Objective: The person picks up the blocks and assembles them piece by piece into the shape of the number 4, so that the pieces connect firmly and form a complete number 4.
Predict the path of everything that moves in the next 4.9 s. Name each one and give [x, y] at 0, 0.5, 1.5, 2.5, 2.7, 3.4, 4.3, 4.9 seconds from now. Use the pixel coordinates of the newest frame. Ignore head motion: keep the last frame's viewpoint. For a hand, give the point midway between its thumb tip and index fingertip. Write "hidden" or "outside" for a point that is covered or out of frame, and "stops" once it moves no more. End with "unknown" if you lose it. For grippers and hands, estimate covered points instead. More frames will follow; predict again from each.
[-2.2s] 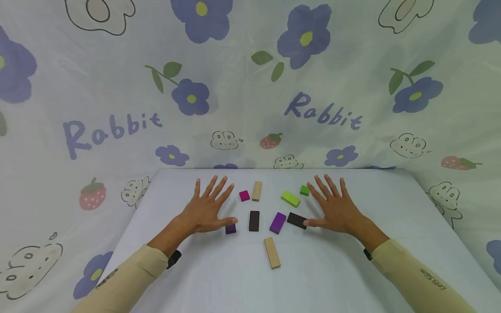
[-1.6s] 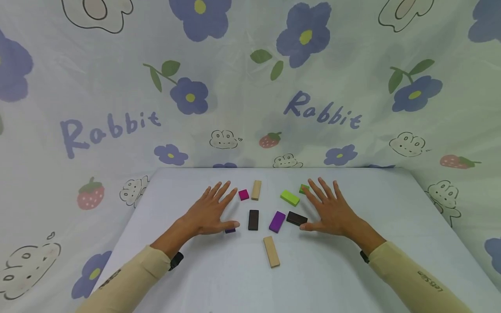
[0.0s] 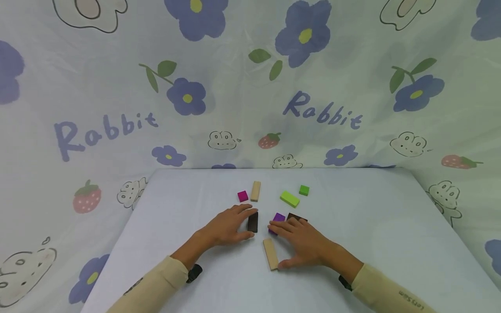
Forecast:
dark brown rectangular block: [253, 222] [253, 222] [261, 226] [266, 229] stops
right hand: [264, 248] [262, 253] [262, 259] stops

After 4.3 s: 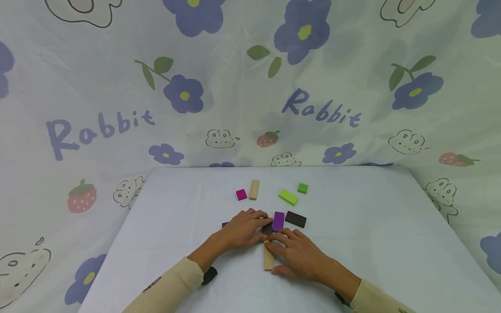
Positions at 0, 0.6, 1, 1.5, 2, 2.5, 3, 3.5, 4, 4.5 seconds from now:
left hand: [262, 230] [262, 230] [262, 230] [261, 230] [264, 242] stops
right hand: [259, 260] [259, 260] [259, 260] [261, 258] [273, 240] [282, 224] [292, 208] [296, 202] [297, 199] [299, 197]

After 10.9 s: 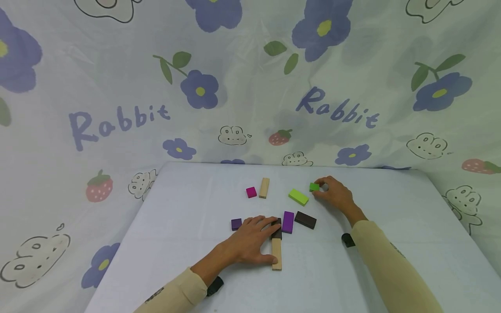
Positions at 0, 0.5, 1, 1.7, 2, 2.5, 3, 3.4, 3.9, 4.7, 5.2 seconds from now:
small green cube: [314, 187] [315, 187] [315, 186] [316, 186] [316, 186] [317, 184] [314, 184] [311, 184] [303, 185] [294, 187] [287, 190]
right hand: [308, 189] [308, 189] [308, 189] [309, 189] [310, 189] [310, 187] [309, 186] [305, 186] [297, 187] [287, 190] [281, 193]

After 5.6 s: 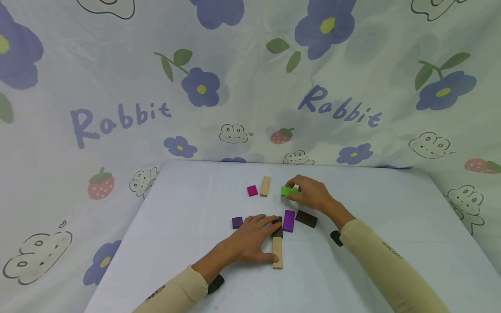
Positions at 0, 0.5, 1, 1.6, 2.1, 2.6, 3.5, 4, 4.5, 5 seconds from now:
small green cube: [286, 191] [282, 194] [280, 197] [278, 202] [277, 207] [277, 209] stops
right hand: [279, 193] [275, 197] [272, 201] [270, 204] [268, 210] [268, 212] stops

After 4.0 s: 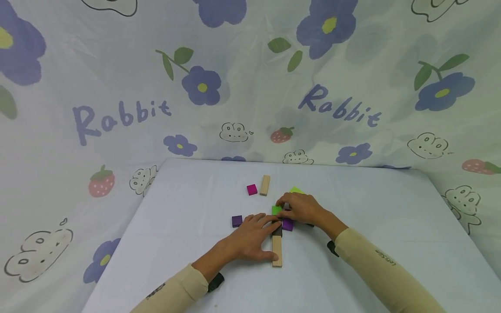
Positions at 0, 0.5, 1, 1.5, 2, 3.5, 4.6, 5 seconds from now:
right hand: [269, 213] [269, 213] [269, 213] [269, 212] [275, 209] [297, 217] stops

